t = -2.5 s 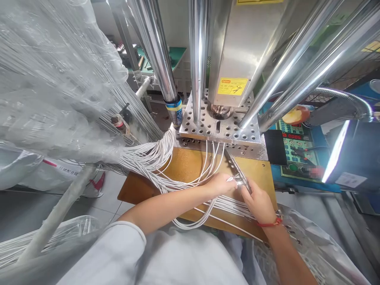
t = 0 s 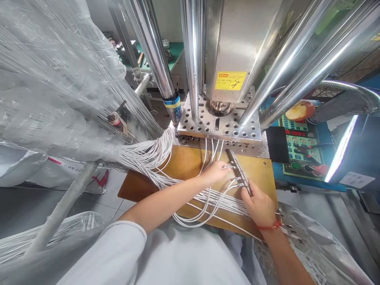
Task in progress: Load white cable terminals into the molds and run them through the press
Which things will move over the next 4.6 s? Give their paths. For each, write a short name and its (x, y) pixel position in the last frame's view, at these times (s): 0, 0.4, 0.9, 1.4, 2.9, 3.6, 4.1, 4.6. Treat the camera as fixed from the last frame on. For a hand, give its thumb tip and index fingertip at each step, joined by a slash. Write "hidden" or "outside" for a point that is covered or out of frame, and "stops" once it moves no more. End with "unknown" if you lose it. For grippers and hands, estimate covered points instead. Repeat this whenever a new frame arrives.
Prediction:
slotted metal mold bar: (240, 173) (240, 173) (240, 174) (241, 175) (242, 178) (233, 175) (233, 179) (233, 179)
bunch of white cables: (212, 154) (212, 154) (212, 154) (212, 154) (212, 154) (212, 154) (198, 128) (201, 129)

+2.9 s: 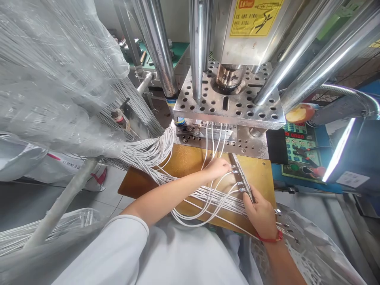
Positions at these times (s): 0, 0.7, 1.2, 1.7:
slotted metal mold bar: (242, 177) (233, 175) (233, 178) (233, 178)
bunch of white cables: (215, 146) (215, 146) (202, 130) (205, 130)
bunch of white cables: (211, 203) (211, 201) (208, 195) (208, 195)
left hand: (228, 166)/(230, 172) (224, 159)/(223, 154) (213, 139)/(217, 143) (213, 146)/(213, 152)
right hand: (246, 194)/(246, 185) (239, 190)/(243, 186) unknown

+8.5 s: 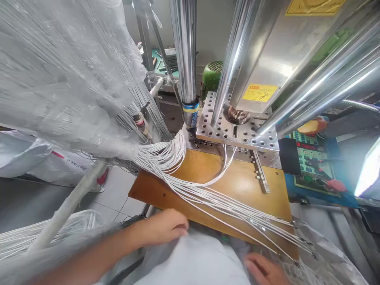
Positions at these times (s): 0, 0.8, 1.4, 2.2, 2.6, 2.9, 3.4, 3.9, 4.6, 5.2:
slotted metal mold bar: (260, 171) (260, 171) (260, 171) (260, 171) (260, 171) (260, 171) (260, 168) (257, 176) stops
bunch of white cables: hidden (229, 197) (223, 193) (217, 209) (218, 211) (218, 217) (216, 210) (218, 209) (220, 215) (218, 210)
left hand: (186, 232)/(187, 233) (217, 190)/(218, 193) (211, 193)/(212, 196) (234, 196)/(234, 204) (239, 196)/(238, 202) (244, 193)/(239, 200) (243, 186)/(241, 191) (244, 189)/(242, 194) (245, 190)/(244, 197) (249, 190)/(244, 192)
right hand: (250, 257)/(247, 261) (250, 206)/(247, 210) (249, 199)/(244, 198) (245, 184)/(238, 176) (248, 178)/(242, 169) (239, 184)/(231, 176) (260, 181)/(266, 180) (257, 195)/(254, 185) (252, 195)/(254, 185) (256, 193)/(254, 185)

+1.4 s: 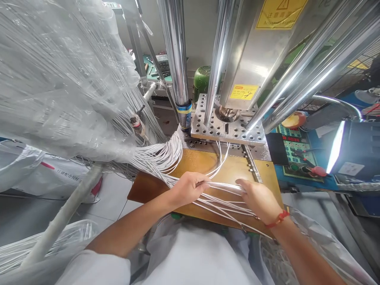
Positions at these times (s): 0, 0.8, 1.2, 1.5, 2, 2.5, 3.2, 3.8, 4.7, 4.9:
bunch of white cables: (220, 186) (215, 203) (216, 204) (217, 209) (215, 203) (216, 203) (218, 208) (217, 204) (220, 203) (220, 202)
left hand: (208, 186)/(210, 189) (230, 188)/(230, 196) (235, 188)/(234, 194) (238, 185)/(235, 191) (237, 178)/(236, 183) (239, 182)/(238, 187) (240, 183)/(240, 190) (244, 183)/(239, 186) (240, 171)/(238, 174) (236, 170)/(234, 170)
right hand: (243, 190)/(239, 190) (240, 178)/(233, 170) (242, 171)/(236, 163) (233, 176)/(226, 171) (253, 174)/(258, 172) (250, 187)/(247, 178) (247, 187)/(248, 177) (250, 185)/(248, 178) stops

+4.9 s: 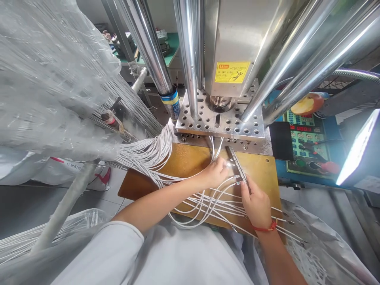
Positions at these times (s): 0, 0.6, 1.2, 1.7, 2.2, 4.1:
slotted metal mold bar: (237, 168) (238, 169) (237, 171) (240, 171) (239, 172) (232, 180)
bunch of white cables: (214, 154) (214, 154) (214, 154) (214, 154) (214, 154) (191, 147)
left hand: (227, 167)/(226, 166) (231, 167)/(230, 172) (230, 167)/(231, 173) (225, 160)/(225, 166) (228, 159)/(227, 167) (204, 143)/(206, 153)
right hand: (243, 183)/(243, 174) (244, 183)/(243, 175) (242, 187)/(243, 175) (247, 185)/(246, 177) (245, 187)/(244, 177) (245, 125)/(254, 133)

